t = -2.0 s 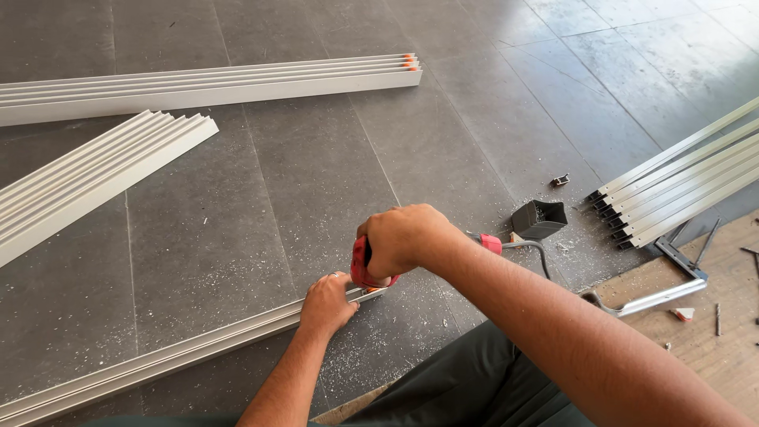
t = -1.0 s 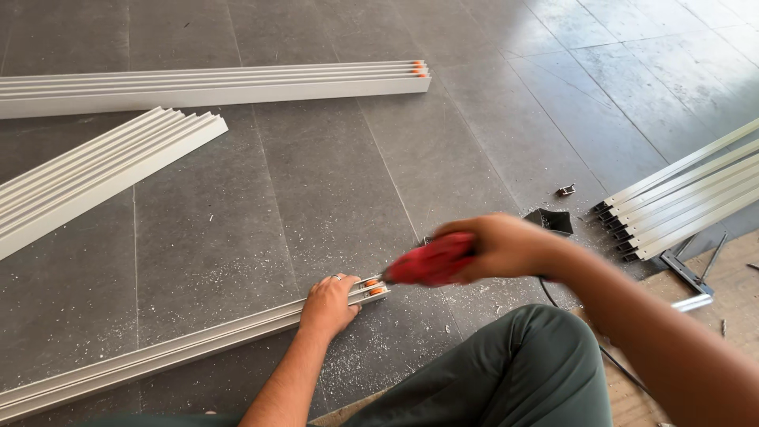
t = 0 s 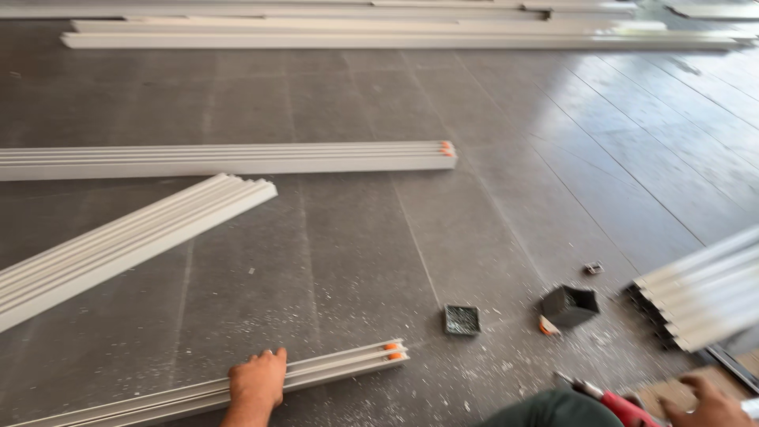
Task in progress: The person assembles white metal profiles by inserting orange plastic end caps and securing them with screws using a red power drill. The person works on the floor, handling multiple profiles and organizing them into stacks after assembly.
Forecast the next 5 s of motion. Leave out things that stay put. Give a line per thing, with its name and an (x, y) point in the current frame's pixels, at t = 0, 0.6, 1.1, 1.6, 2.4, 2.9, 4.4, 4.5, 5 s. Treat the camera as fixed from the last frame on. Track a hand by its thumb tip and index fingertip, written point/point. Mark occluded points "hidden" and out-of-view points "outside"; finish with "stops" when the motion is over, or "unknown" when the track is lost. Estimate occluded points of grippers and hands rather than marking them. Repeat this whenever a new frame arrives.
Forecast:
pair of white profiles with orange end caps: (196, 396) (132, 366) (193, 138) (247, 137) (237, 147) (242, 147) (373, 166) stops
bundle of white metal profiles: (125, 243) (125, 243) (125, 243) (110, 222) (185, 255) (227, 250) (357, 307) (358, 307) (346, 309)
small box lid used as screw tray: (463, 320) (463, 320) hidden hidden hidden hidden (614, 298) (613, 298) (599, 293)
left hand: (270, 392)/(274, 363) (245, 378)/(255, 341) (281, 178)/(292, 155) (202, 234)/(162, 185) (207, 282)/(214, 228) (278, 285)/(289, 232) (357, 336)/(368, 284) stops
right hand: (651, 405)/(673, 384) (348, 351)/(350, 321) (367, 187)/(380, 169) (388, 161)/(394, 139) (393, 181)/(400, 161) (373, 176)/(386, 159) (625, 321)/(616, 281) (622, 318)/(614, 278) (617, 295)/(598, 268)

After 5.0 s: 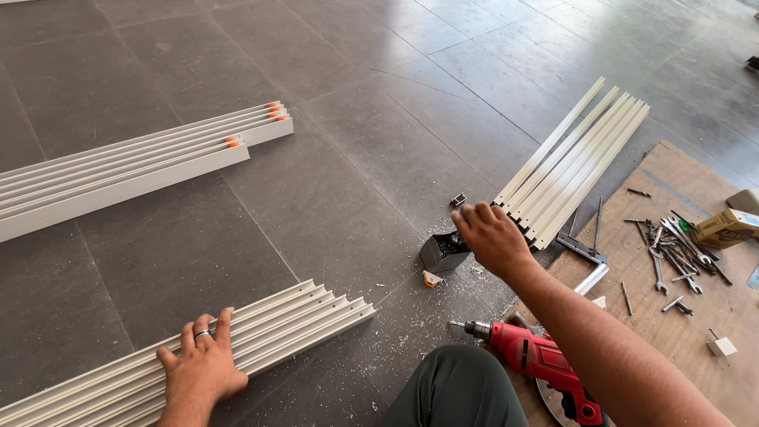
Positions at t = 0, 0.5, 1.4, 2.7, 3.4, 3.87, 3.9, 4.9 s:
bundle of white metal profiles: (184, 370) (180, 374) (174, 381) (191, 363) (209, 351) (213, 346) (210, 345) outside
small box lid used as screw tray: (463, 232) (455, 239) (454, 229) (450, 239) (497, 242) (529, 244) stops
dark gray screw box: (442, 253) (442, 253) (442, 253) (441, 253) (432, 259) (519, 253) stops
left hand: (226, 383)/(223, 311) (227, 382)/(224, 310) (227, 384)/(223, 310) (227, 382)/(222, 310) (223, 383)/(219, 311) (239, 378)/(209, 311) (238, 377)/(206, 312) outside
right hand: (478, 229)/(456, 207) (475, 247)/(448, 225) (484, 245)/(455, 228) (460, 264)/(439, 222) (430, 275)/(428, 238) (456, 280)/(468, 241) (449, 288)/(459, 250) (112, 367)/(126, 303)

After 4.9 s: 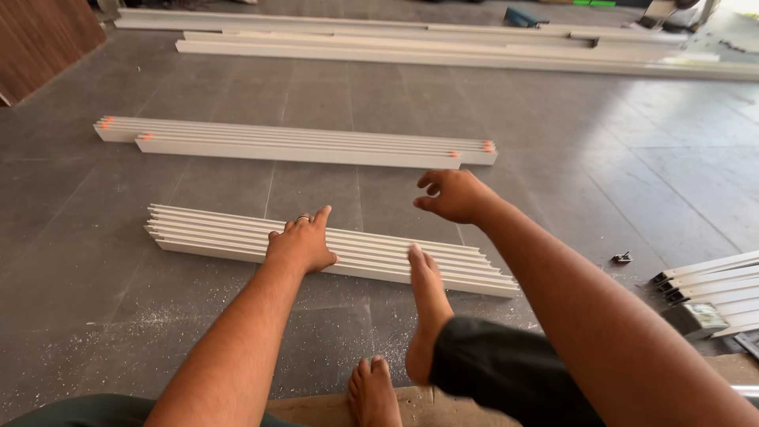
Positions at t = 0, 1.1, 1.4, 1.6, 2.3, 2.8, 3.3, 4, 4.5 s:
bundle of white metal profiles: (326, 250) (313, 289) (301, 273) (315, 288) stops
left hand: (335, 262)/(323, 206) (312, 277)/(336, 238) (335, 236)/(337, 198) (342, 150)/(319, 122) (420, 30)/(392, 25) outside outside outside (726, 9)/(711, 14)
right hand: (417, 206)/(424, 187) (405, 292)/(398, 246) (414, 230)/(421, 201) (466, 134)/(486, 132) outside/(720, 25) outside outside outside/(728, 7) (701, 35)/(677, 35)

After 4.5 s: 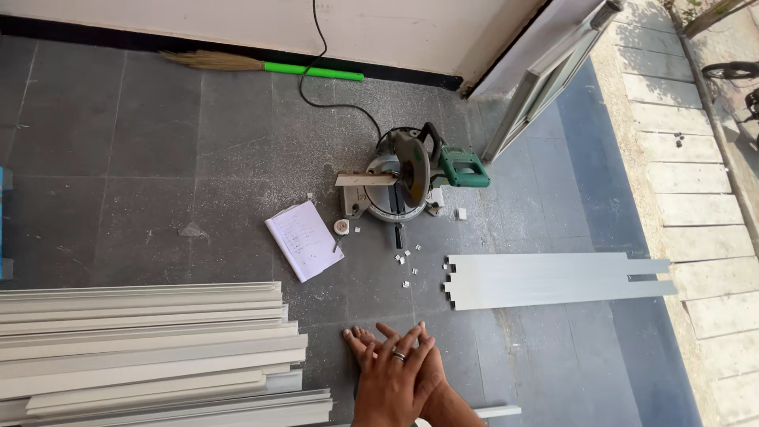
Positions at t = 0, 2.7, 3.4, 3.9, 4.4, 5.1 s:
left hand: (437, 368)/(424, 331) outside unknown

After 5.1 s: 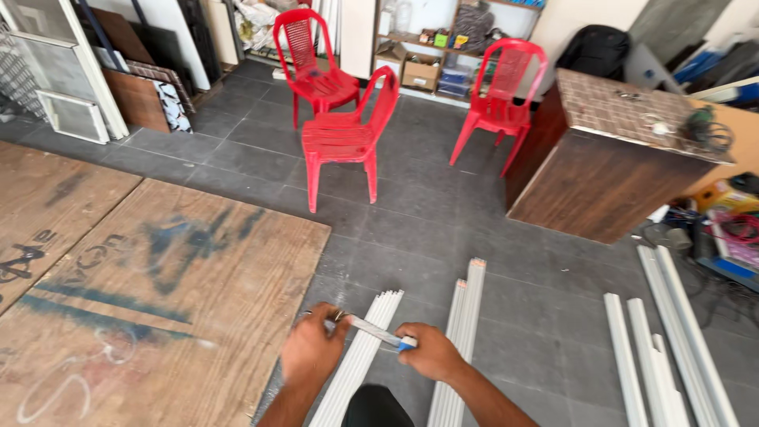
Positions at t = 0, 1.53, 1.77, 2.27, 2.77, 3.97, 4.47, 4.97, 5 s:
bundle of white metal profiles: (358, 353) (358, 353) (358, 353) (358, 353) (358, 353) (358, 353) (340, 368) (339, 392) (341, 393)
white and blue tape measure: (407, 344) (454, 141) (458, 159) hidden hidden (333, 339) (364, 421) (325, 413) (317, 414)
red pencil: hidden (561, 62) (561, 62) (575, 125) (546, 133) (389, 297) (373, 375) (311, 384) (304, 386)
left hand: (346, 320)/(335, 320) (454, 159)/(458, 167) (459, 168)/(460, 175) (456, 184)/(455, 189) unknown
right hand: (402, 358)/(396, 341) (460, 153)/(462, 149) (505, 168)/(508, 168) (573, 167)/(579, 171) (529, 218)/(531, 220) (323, 338)/(338, 349) outside (332, 422)/outside (326, 424)/outside

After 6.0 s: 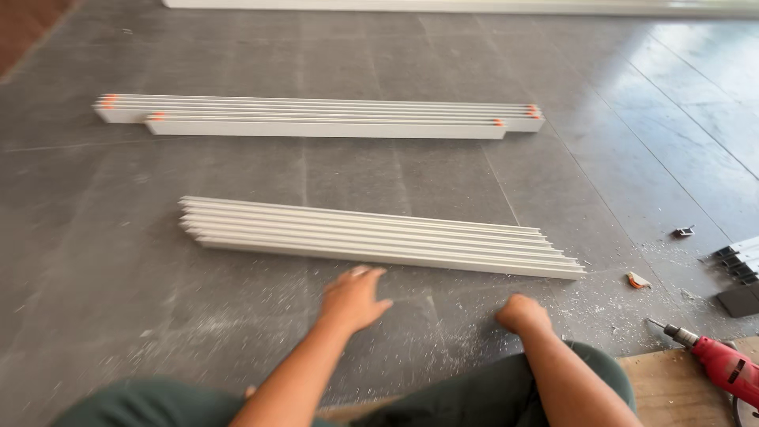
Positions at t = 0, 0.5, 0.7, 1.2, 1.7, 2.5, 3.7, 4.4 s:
bundle of white metal profiles: (374, 240) (350, 241) (352, 240) (326, 249) (303, 241) (303, 241) (308, 239) (310, 225)
white and blue tape measure: (503, 286) (548, 325) stops
red pencil: (557, 248) (628, 281) (587, 256) (538, 240) (530, 244) hidden (522, 240) hidden
pair of white metal profiles: hidden hidden hidden hidden (305, 271) (294, 285) (317, 293) (317, 293)
left hand: (387, 304)/(378, 268) (352, 275)/(345, 226) (340, 269)/(347, 213) (284, 279)/(301, 229) (308, 287)/(303, 256) (291, 290)/(303, 273) (322, 269)/(318, 241) (326, 257)/(320, 238)
right hand: (503, 315)/(510, 309) (584, 286)/(608, 282) (563, 281)/(577, 257) (517, 268)/(527, 246) (507, 280)/(520, 258) (509, 262)/(524, 284) (499, 265)/(507, 247) (504, 258)/(513, 258)

